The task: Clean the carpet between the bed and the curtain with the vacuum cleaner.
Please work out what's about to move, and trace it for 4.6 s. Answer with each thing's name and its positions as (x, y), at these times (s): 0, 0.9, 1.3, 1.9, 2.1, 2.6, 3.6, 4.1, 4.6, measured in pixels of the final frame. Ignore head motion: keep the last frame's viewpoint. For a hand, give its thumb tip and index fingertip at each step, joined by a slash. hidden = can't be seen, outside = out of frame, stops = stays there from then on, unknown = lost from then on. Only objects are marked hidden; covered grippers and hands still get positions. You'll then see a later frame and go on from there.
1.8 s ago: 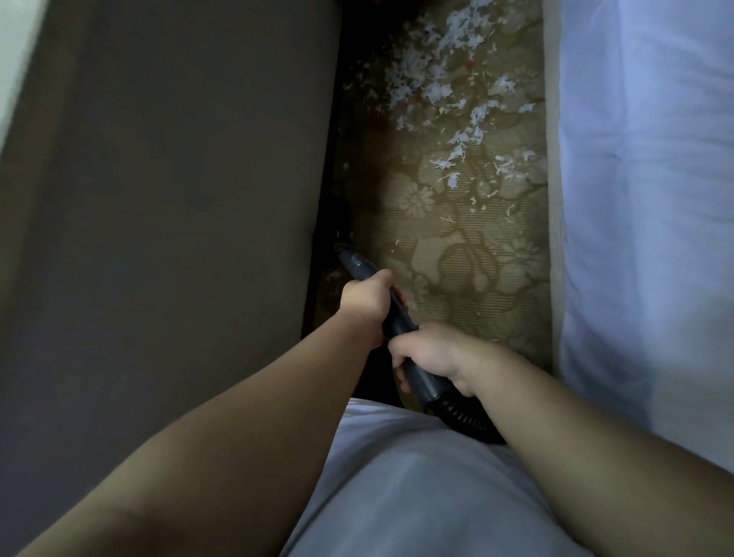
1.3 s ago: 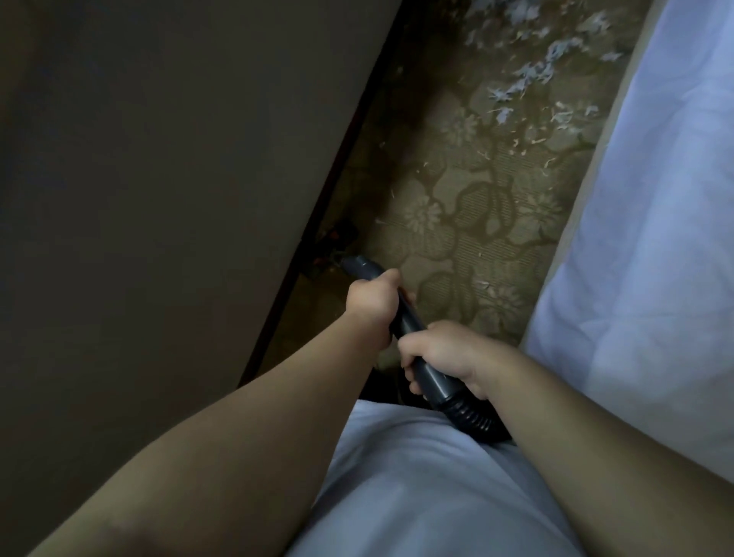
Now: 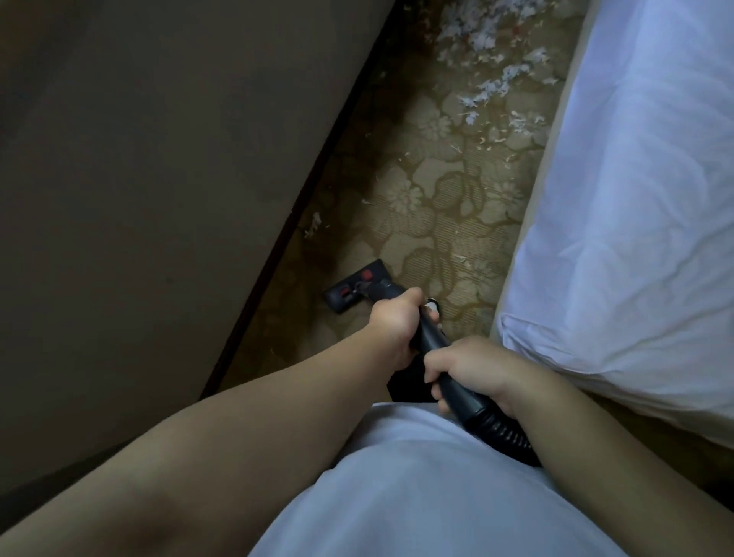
black vacuum cleaner wand with floor nozzle: (424, 328) (461, 286) (287, 412) (374, 377) (455, 326) (525, 265) (334, 142) (384, 218) (454, 223)
left hand: (423, 303)/(425, 309) (460, 265)/(461, 268) (287, 381)/(292, 381) (373, 351)/(373, 355) (458, 301)/(457, 306) (532, 245)/(531, 249) (341, 131)/(341, 137) (392, 204)/(393, 211) (464, 211)/(460, 217)
right hand: (429, 380)/(431, 383) (466, 329)/(467, 335) (305, 457)/(308, 459) (392, 428)/(398, 431) (470, 373)/(470, 375) (522, 302)/(518, 304) (328, 155)/(333, 168) (373, 243)/(374, 252) (442, 246)/(435, 256)

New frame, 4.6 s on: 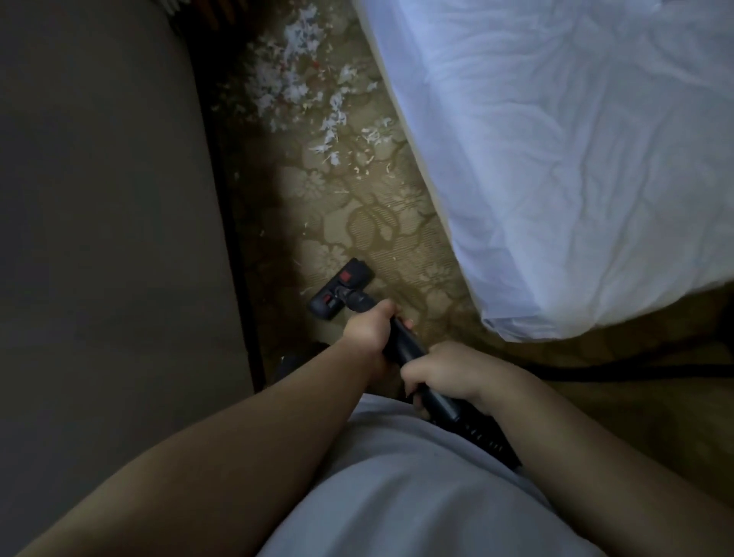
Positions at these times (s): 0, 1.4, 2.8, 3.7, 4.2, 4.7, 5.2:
black vacuum cleaner wand with floor nozzle: (401, 341) (362, 204) outside (347, 84) (343, 52) outside outside
left hand: (400, 312)/(401, 321) (380, 197)/(375, 196) outside (367, 93)/(360, 91) (363, 61)/(359, 60) outside outside
right hand: (410, 389)/(409, 395) (343, 230)/(344, 242) outside (317, 80)/(319, 98) (317, 54)/(319, 61) outside outside

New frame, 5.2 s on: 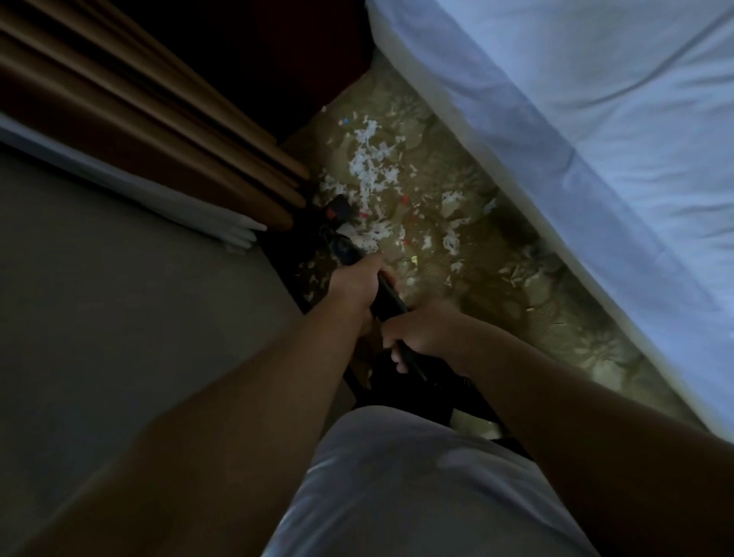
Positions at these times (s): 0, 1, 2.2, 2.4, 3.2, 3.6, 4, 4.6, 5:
black vacuum cleaner wand with floor nozzle: (385, 302) (721, 516) (547, 351) (505, 296) (401, 257) (475, 340) (567, 402) (409, 208) (434, 219)
left hand: (385, 271)/(390, 282) (706, 460)/(714, 476) (548, 313)/(547, 321) (509, 265)/(504, 268) (403, 230)/(401, 238) (473, 304)/(467, 312) (556, 353)/(552, 364) (410, 178)/(406, 180) (436, 192)/(434, 196)
right hand: (388, 343)/(392, 352) outside (544, 398)/(546, 406) (497, 335)/(502, 343) (403, 290)/(405, 294) (484, 386)/(486, 392) (580, 461)/(590, 477) (405, 241)/(408, 246) (432, 253)/(431, 255)

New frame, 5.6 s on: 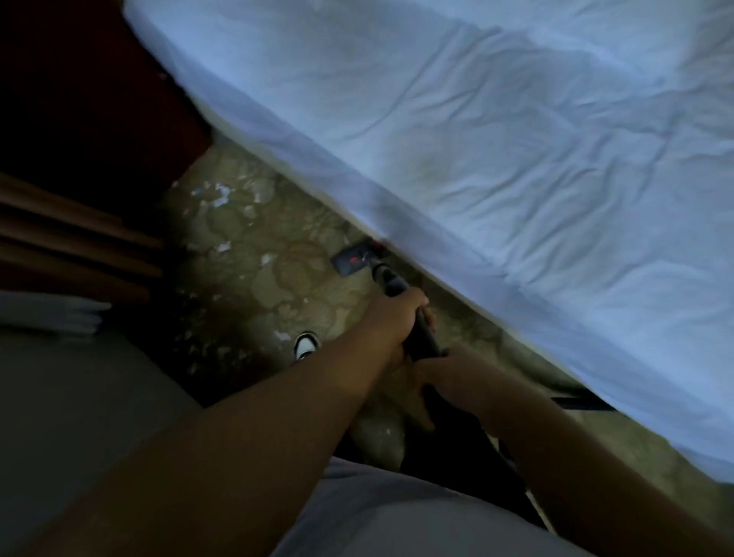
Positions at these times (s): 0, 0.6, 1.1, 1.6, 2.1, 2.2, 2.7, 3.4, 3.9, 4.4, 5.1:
black vacuum cleaner wand with floor nozzle: (419, 338) (539, 440) (360, 402) (161, 416) (195, 404) (218, 415) (439, 471) outside outside outside outside
left hand: (425, 306)/(426, 321) (538, 404)/(543, 413) (366, 363)/(361, 374) (169, 380)/(160, 387) (193, 373)/(193, 379) (214, 382)/(215, 391) (413, 424)/(421, 434) outside outside outside outside
right hand: (411, 377)/(419, 389) (552, 499)/(565, 511) (363, 455)/(375, 466) (159, 462)/(174, 461) (204, 448)/(213, 448) (229, 458)/(241, 452) (475, 535)/(474, 529) outside outside outside outside

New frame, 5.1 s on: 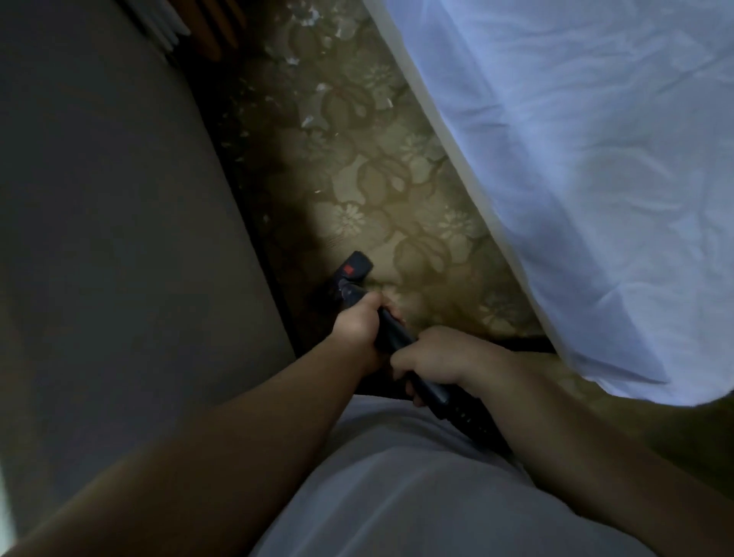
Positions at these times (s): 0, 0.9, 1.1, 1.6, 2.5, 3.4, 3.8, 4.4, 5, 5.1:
black vacuum cleaner wand with floor nozzle: (391, 333) (318, 141) (373, 103) (550, 84) outside outside outside (270, 31) (339, 149) (339, 159)
left hand: (389, 303)/(390, 311) (312, 130)/(312, 132) (361, 93)/(365, 97) (550, 81)/(553, 74) outside outside outside (279, 37)/(277, 34) (342, 138)/(343, 139) (343, 148)/(344, 150)
right hand: (397, 373)/(404, 382) (327, 156)/(333, 163) (380, 106)/(386, 125) (541, 99)/(542, 116) outside outside outside (266, 37)/(270, 35) (335, 166)/(343, 173) (335, 178)/(338, 186)

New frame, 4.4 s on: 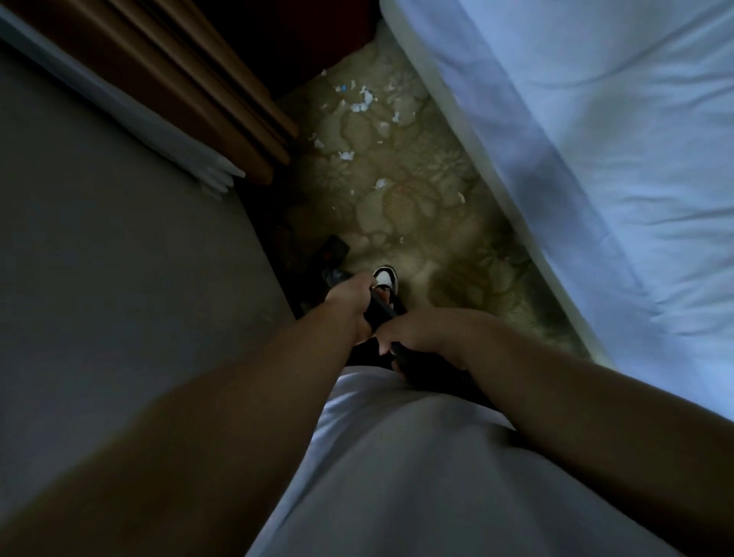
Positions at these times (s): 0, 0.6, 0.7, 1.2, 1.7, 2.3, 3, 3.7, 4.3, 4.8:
black vacuum cleaner wand with floor nozzle: (377, 311) (492, 503) (495, 524) outside (485, 536) (407, 439) (420, 372) (528, 271) (464, 221) (489, 288)
left hand: (379, 286)/(379, 291) (482, 453)/(486, 462) (487, 473)/(491, 485) (469, 537)/outside (467, 484)/(474, 487) (398, 396)/(400, 403) (422, 336)/(422, 348) (532, 241)/(535, 249) (479, 208)/(474, 206) (496, 270)/(499, 271)
right hand: (384, 354)/(392, 357) outside outside outside outside (415, 497)/(421, 494) (419, 419)/(428, 429) (519, 312)/(526, 324) (448, 255)/(448, 262) (483, 322)/(485, 334)

